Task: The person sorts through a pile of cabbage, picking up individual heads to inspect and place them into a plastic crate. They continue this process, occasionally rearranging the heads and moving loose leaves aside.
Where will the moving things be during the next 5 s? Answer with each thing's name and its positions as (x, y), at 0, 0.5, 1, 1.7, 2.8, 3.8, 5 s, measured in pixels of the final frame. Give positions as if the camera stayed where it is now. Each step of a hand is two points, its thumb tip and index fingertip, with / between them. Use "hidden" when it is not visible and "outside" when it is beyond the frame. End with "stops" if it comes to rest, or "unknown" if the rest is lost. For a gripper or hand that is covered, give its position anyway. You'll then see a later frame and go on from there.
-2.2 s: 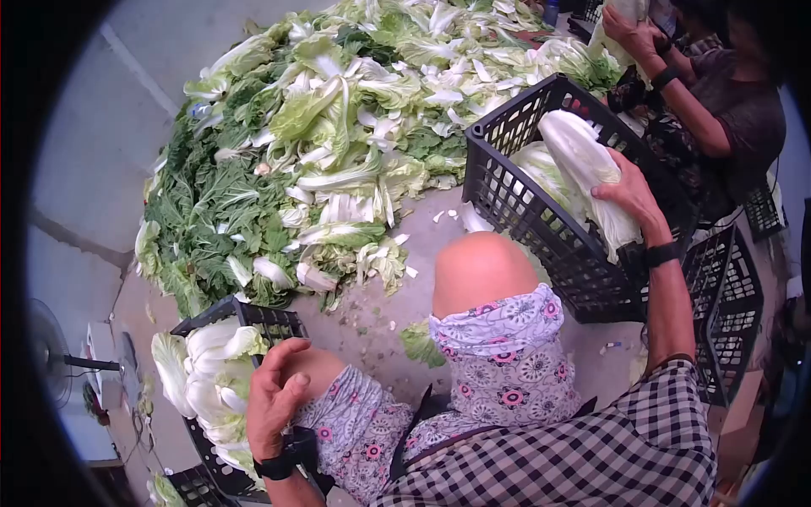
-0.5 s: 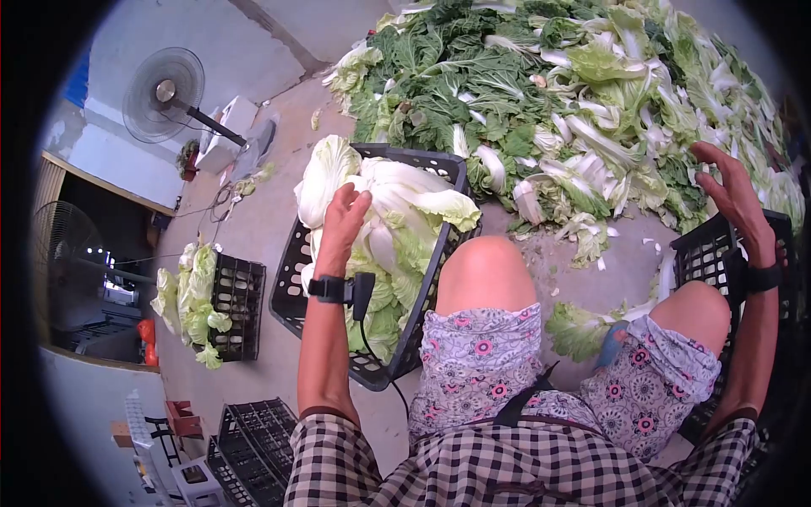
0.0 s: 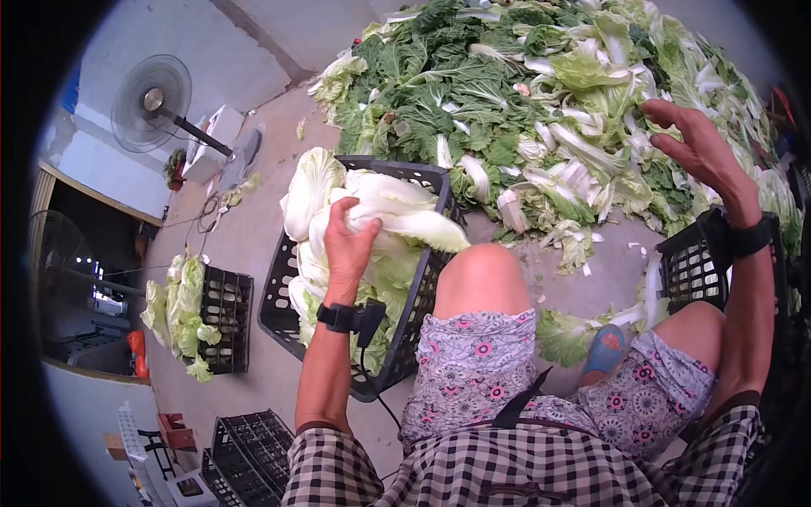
napa cabbage with loose leaf: (395, 209) (518, 161) (552, 162) (556, 172) (784, 290) (744, 284) hidden
left hand: (376, 221)/(354, 200) (490, 170)/(462, 77) (553, 179)/(523, 131) (526, 159)/(509, 122) (532, 226)/(535, 216) (502, 235)/(500, 223) (385, 194)/(363, 172)
right hand: (659, 138)/(647, 103) (582, 239)/(580, 93) (600, 212)/(584, 128) (612, 192)/(578, 128) (789, 302)/(798, 274) (738, 293)/(741, 272) (700, 214)/(697, 191)

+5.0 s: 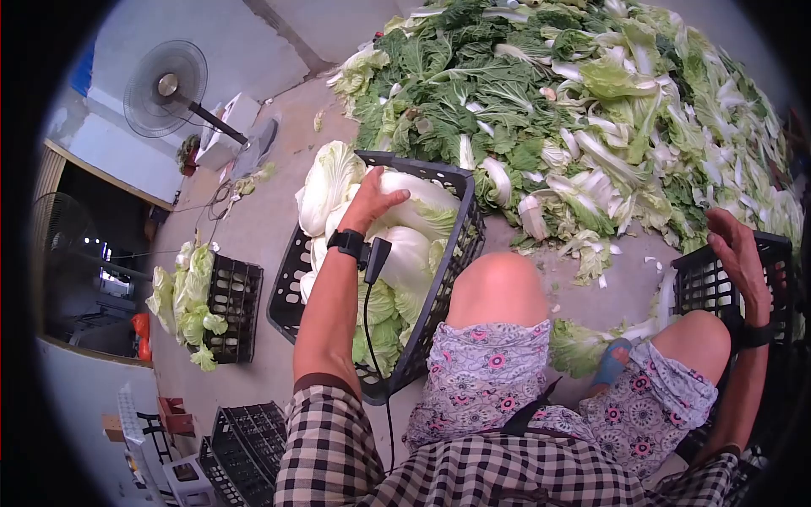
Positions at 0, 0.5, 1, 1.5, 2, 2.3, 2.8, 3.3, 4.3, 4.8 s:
plump green-tipped napa cabbage: (416, 203) (416, 208) (395, 144) (706, 190) (669, 201) (669, 218) hidden (779, 340) (753, 312) (753, 312)
left hand: (406, 194)/(383, 169) (401, 202)/(378, 177) (361, 140)/(317, 98) (650, 251)/(596, 78) (643, 219)/(590, 146) (610, 202)/(570, 146) (549, 229)/(546, 201) (539, 254)/(535, 232) (404, 226)/(409, 212) (365, 240)/(358, 227)
right hand: (716, 237)/(714, 213) (715, 231)/(714, 207) (699, 231)/(713, 160) (684, 242)/(712, 119) (704, 331)/(678, 149) (713, 303)/(696, 163) unknown

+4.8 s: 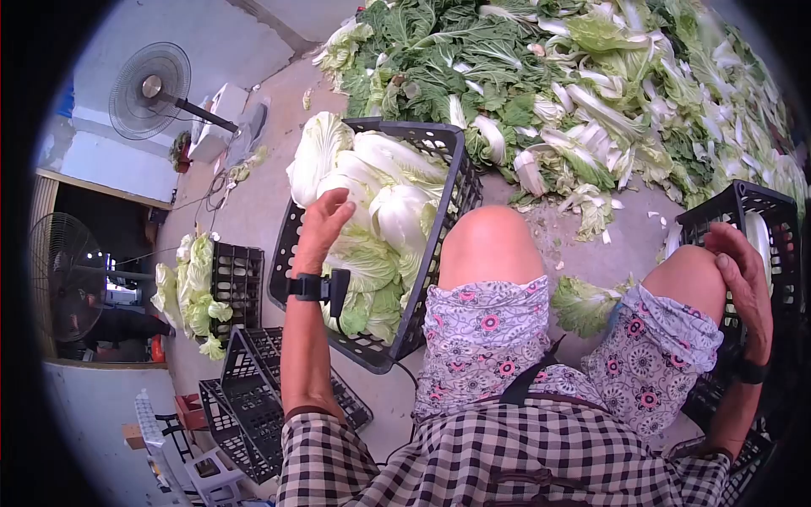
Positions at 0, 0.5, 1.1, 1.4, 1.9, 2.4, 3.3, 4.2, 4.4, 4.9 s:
large pale leafy napa cabbage: (403, 222) (410, 225) (384, 214) (383, 206) (390, 132) hidden (642, 153) (747, 204) hidden (784, 301)
left hand: (353, 205)/(346, 193) (413, 224)/(398, 187) (372, 218)/(347, 175) (365, 202)/(329, 153) (319, 120)/(252, 62) unknown
right hand: (721, 259)/(714, 228) (726, 261)/(714, 248) (724, 257)/(711, 244) (723, 259)/(713, 236) (722, 256)/(728, 193) (677, 301)/(735, 110) (666, 304)/(681, 120) (789, 287)/(783, 183) unknown

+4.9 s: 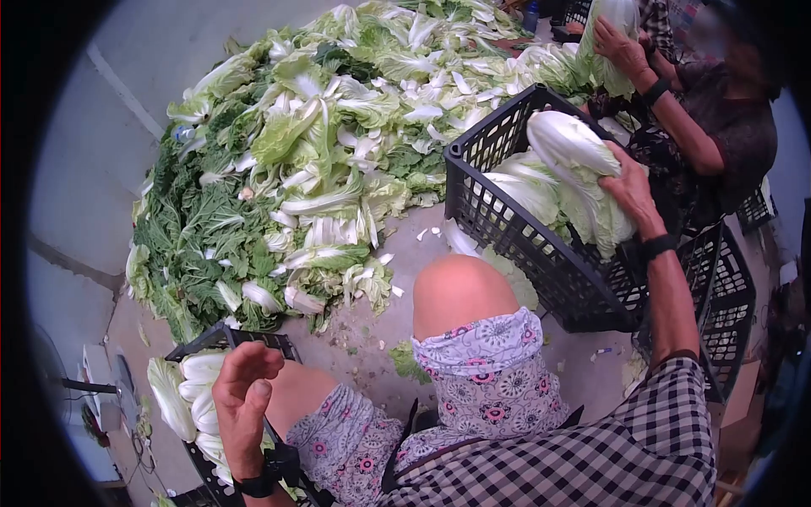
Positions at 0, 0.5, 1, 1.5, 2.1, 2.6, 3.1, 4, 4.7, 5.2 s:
large pale leafy napa cabbage: (583, 175) (545, 179) (533, 173) (533, 173) (533, 173) (533, 173) (533, 173) hidden hidden hidden
pale green napa cabbage: hidden hidden hidden (225, 396) (225, 396) (232, 404) (154, 410) (275, 342) (325, 269) (591, 163)
left hand: (264, 383)/(259, 345) (282, 381)/(274, 351) (266, 386)/(261, 357) (195, 416)/(190, 403) (197, 444)/(191, 442) (224, 415)/(209, 407) (147, 423)/(126, 428) (297, 391)/(245, 328) (263, 401)/(244, 326) (274, 389)/(273, 358)
right hand: (603, 180)/(604, 141) (559, 194)/(567, 159) (559, 168)/(560, 150) (445, 342)/(411, 301) (412, 367)/(408, 306) (408, 358)/(403, 302) (411, 355)/(402, 293) (289, 414)/(255, 244) (377, 324)/(338, 225) (611, 179)/(611, 131)

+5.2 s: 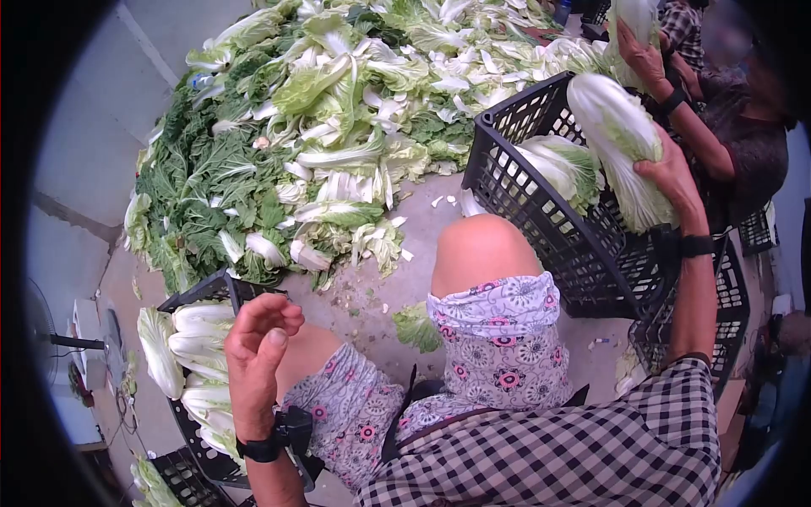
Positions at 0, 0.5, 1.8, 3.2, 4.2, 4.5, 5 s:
pale green napa cabbage: (621, 146) (567, 159) (552, 149) (552, 149) (552, 149) (552, 149) hidden
cream-white napa cabbage: (160, 351) (160, 351) (158, 350) (305, 306) (635, 122) (650, 153) (619, 174)
left hand: (281, 333)/(282, 300) (292, 349)/(288, 320) (179, 383)/(150, 381) (225, 369)/(261, 303) (215, 355)/(232, 318) (227, 349)/(244, 321) (234, 345)/(249, 322)
right hand: (639, 163)/(642, 120) (574, 181)/(576, 154) (426, 286)/(417, 237) (381, 314)/(276, 278) (676, 148)/(657, 113) (677, 166)/(670, 140) (640, 179)/(644, 154)

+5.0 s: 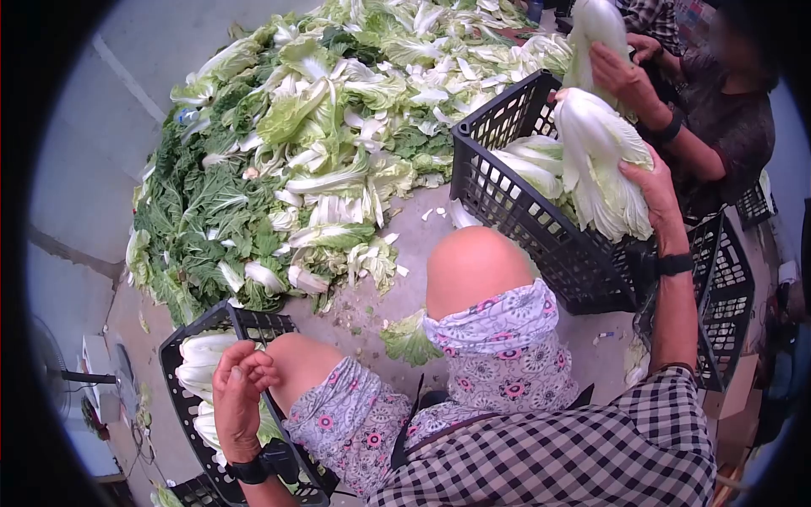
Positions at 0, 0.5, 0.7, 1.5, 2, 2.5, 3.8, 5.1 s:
cream-white napa cabbage: (602, 162) (543, 161) (540, 155) (451, 192) (451, 192) (451, 192) hidden hidden
long pale napa cabbage: (196, 378) (196, 378) (196, 378) (196, 378) (196, 378) (206, 389) (559, 87) (544, 165)
left hand: (238, 367)/(251, 345) (239, 368)/(249, 353) (240, 366)/(249, 352) (184, 416)/(182, 409) (189, 391)/(179, 394) (197, 385)/(191, 386) (242, 359)/(243, 297) (273, 365)/(275, 341)
right hand: (623, 164)/(625, 139) (551, 155)/(560, 131) (557, 155)/(562, 140) (405, 300)/(401, 248) (389, 327)/(386, 267) (411, 315)/(400, 258) (588, 105)/(578, 80) (552, 171)/(551, 150)

